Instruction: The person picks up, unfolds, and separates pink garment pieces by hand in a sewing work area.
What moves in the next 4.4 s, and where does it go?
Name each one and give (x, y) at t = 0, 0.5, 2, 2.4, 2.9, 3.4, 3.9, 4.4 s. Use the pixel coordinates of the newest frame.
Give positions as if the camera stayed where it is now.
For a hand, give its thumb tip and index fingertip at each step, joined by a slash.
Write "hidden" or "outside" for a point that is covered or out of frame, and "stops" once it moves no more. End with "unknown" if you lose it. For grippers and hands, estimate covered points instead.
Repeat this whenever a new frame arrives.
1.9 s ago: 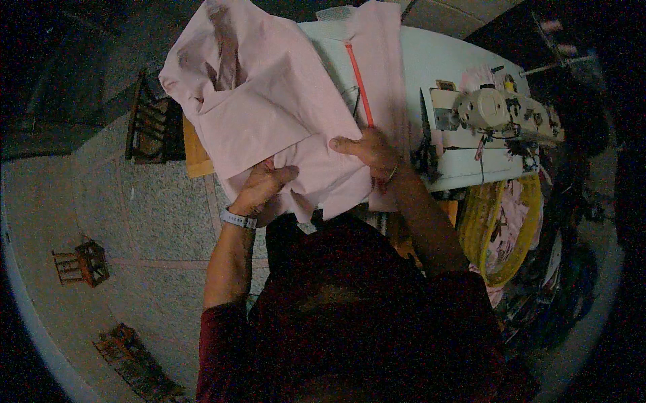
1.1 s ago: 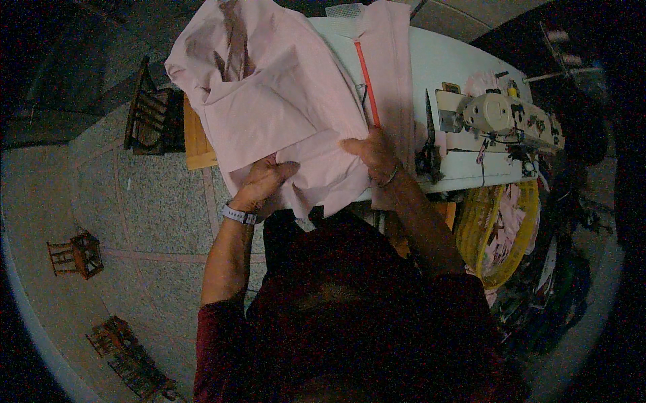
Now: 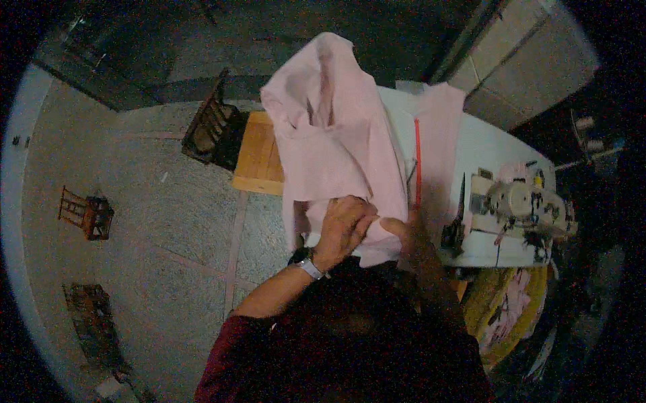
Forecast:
pink partly sewn garment: (338, 156) (362, 140) (352, 159) (351, 159) (351, 180) (349, 198) (353, 199) (356, 210)
left hand: (370, 220)/(373, 214) (341, 210)/(342, 207) (275, 222)/(282, 229) (284, 217)/(292, 215) (273, 219)/(277, 214) (273, 234)/(273, 229) (278, 240)/(283, 235) (331, 265)/(345, 261)
right hand: (385, 224)/(384, 203) (408, 198)/(404, 176) (408, 212)/(408, 210) (419, 222)/(419, 219) (433, 215)/(430, 206) (421, 248)/(421, 237) (415, 248)/(413, 240) (409, 263)/(406, 251)

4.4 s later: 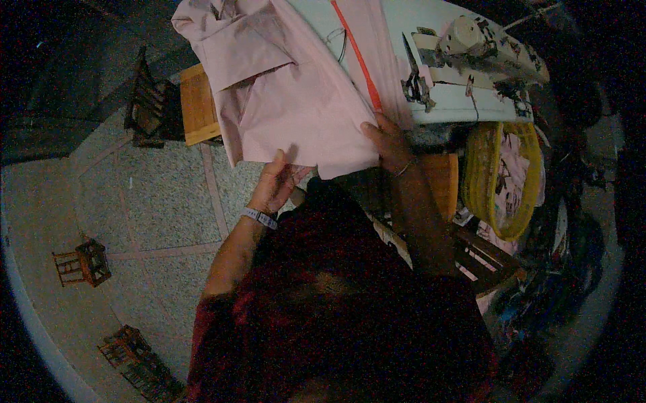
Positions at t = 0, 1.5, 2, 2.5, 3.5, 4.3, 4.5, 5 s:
pink partly sewn garment: (283, 86) (265, 69) (268, 62) (265, 56) (269, 60) (274, 71) (270, 72) (260, 72)
left hand: (273, 150)/(293, 147) (295, 147)/(282, 135) (283, 119)/(280, 116) (277, 108)/(285, 111) (278, 112)/(276, 114) (302, 170)/(298, 173) (310, 179)/(304, 184) (297, 180)/(291, 188)
right hand: (364, 127)/(360, 120) (305, 69)/(297, 63) (307, 62)/(301, 57) (297, 65)/(294, 61) (308, 62)/(307, 53) (343, 57)/(328, 62) (329, 54)/(316, 58) (299, 41)/(294, 38)

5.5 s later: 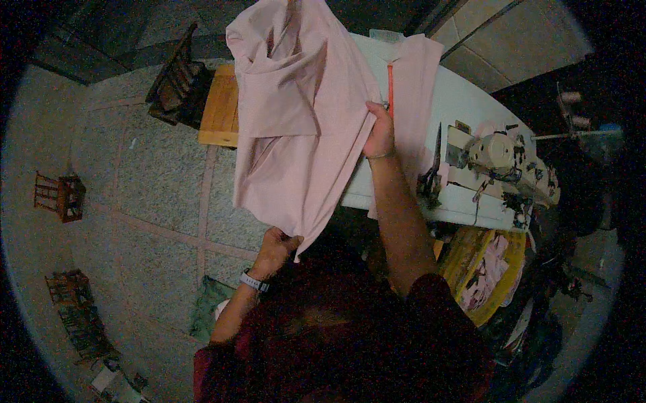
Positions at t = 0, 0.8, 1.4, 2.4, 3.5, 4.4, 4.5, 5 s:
pink partly sewn garment: (301, 126) (302, 117) (301, 116) (305, 113) (280, 131) (241, 134) (238, 134) (233, 124)
left hand: (301, 237)/(296, 244) (304, 230)/(292, 242) (309, 228)/(302, 239) (242, 199)/(256, 193) (208, 204)/(215, 194) (188, 208)/(197, 198) (182, 207)/(190, 196) (187, 199)/(187, 184)
right hand: (368, 103)/(353, 95) (374, 102)/(357, 95) (373, 103)/(355, 98) (383, 108)/(367, 106) (362, 111)/(363, 102) (227, 97)/(228, 88) (227, 95)/(232, 85) (251, 68)/(260, 69)

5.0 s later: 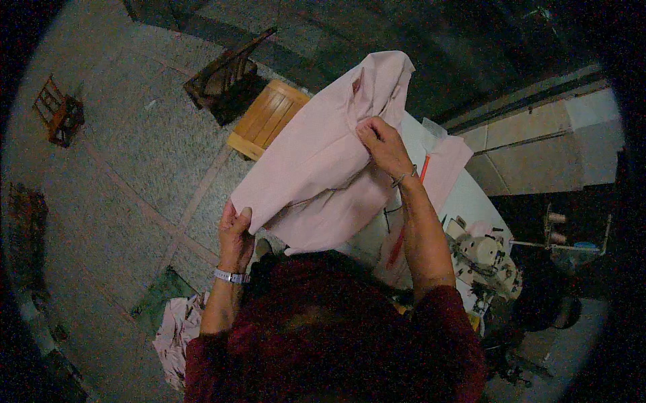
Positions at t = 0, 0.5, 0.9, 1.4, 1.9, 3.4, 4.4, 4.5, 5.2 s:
pink partly sewn garment: (323, 166) (348, 147) (366, 147) (369, 163) (356, 151) (318, 146) (306, 153) (303, 156) (258, 137)
left hand: (248, 209)/(245, 191) (301, 236)/(304, 222) (336, 279)/(325, 275) (284, 206)/(303, 206) (261, 147)/(276, 146) (195, 195)/(194, 189) (163, 221)/(163, 213) (160, 222)/(160, 215) (147, 239)/(135, 240)
right hand: (360, 129)/(362, 130) (412, 151)/(413, 157) (450, 159)/(445, 163) (468, 213)/(462, 215) (463, 243)/(467, 238) (377, 89)/(376, 91) (407, 1)/outside outside (295, 15)/(286, 18)

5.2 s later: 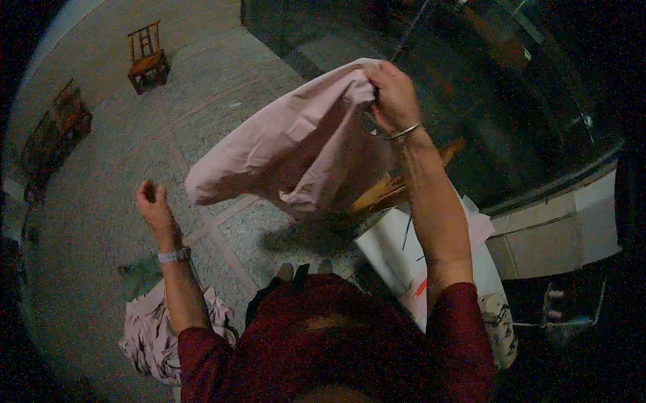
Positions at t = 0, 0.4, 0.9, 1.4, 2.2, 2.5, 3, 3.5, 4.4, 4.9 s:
pink partly sewn garment: (303, 146) (259, 141) (231, 211) (227, 209) (228, 125) (216, 116) (222, 126) (238, 134) (272, 142) (267, 140)
left hand: (160, 186)/(149, 181) (268, 149)/(255, 132) (197, 153)/(202, 159) (164, 159)/(171, 165) (137, 176)/(137, 158) (127, 145)/(120, 137) (140, 125)/(142, 122) (155, 121)/(158, 127) (149, 119)/(155, 125) (148, 116)/(154, 125)
right hand: (367, 65)/(360, 65) (269, 87)/(268, 89) (243, 148)/(236, 128) (257, 181)/(248, 176) (298, 56)/(297, 49) (307, 38)/(307, 36) (349, 60)/(344, 56) (368, 64)/(365, 64) (385, 86)/(381, 87) (375, 110)/(374, 113)

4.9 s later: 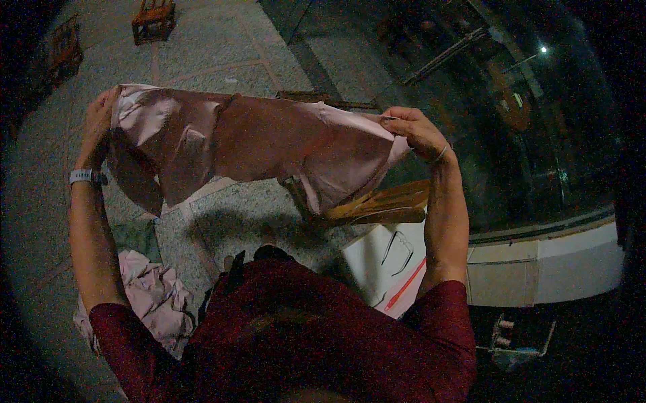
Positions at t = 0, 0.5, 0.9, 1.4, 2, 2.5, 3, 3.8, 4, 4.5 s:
pink partly sewn garment: (257, 139) (252, 148) (239, 152) (228, 140) (230, 139) (233, 142) (231, 142) (222, 140) (221, 134) (207, 124)
left hand: (118, 88)/(124, 99) (119, 92)/(126, 100) (129, 97)/(132, 104) (134, 96)/(141, 105) (146, 101)/(152, 109) (147, 127)/(153, 111) (139, 109)/(145, 109) (133, 120)/(135, 101) (117, 134)/(121, 115) (117, 128)/(125, 112)
right hand: (385, 125)/(383, 128) (369, 147)/(365, 141) (360, 136)/(365, 139) (371, 109)/(376, 121) (378, 99)/(380, 109) (378, 96)/(382, 107) (386, 98)/(390, 108) (389, 95)/(386, 99) (407, 77)/(404, 83) (394, 57)/(394, 64)

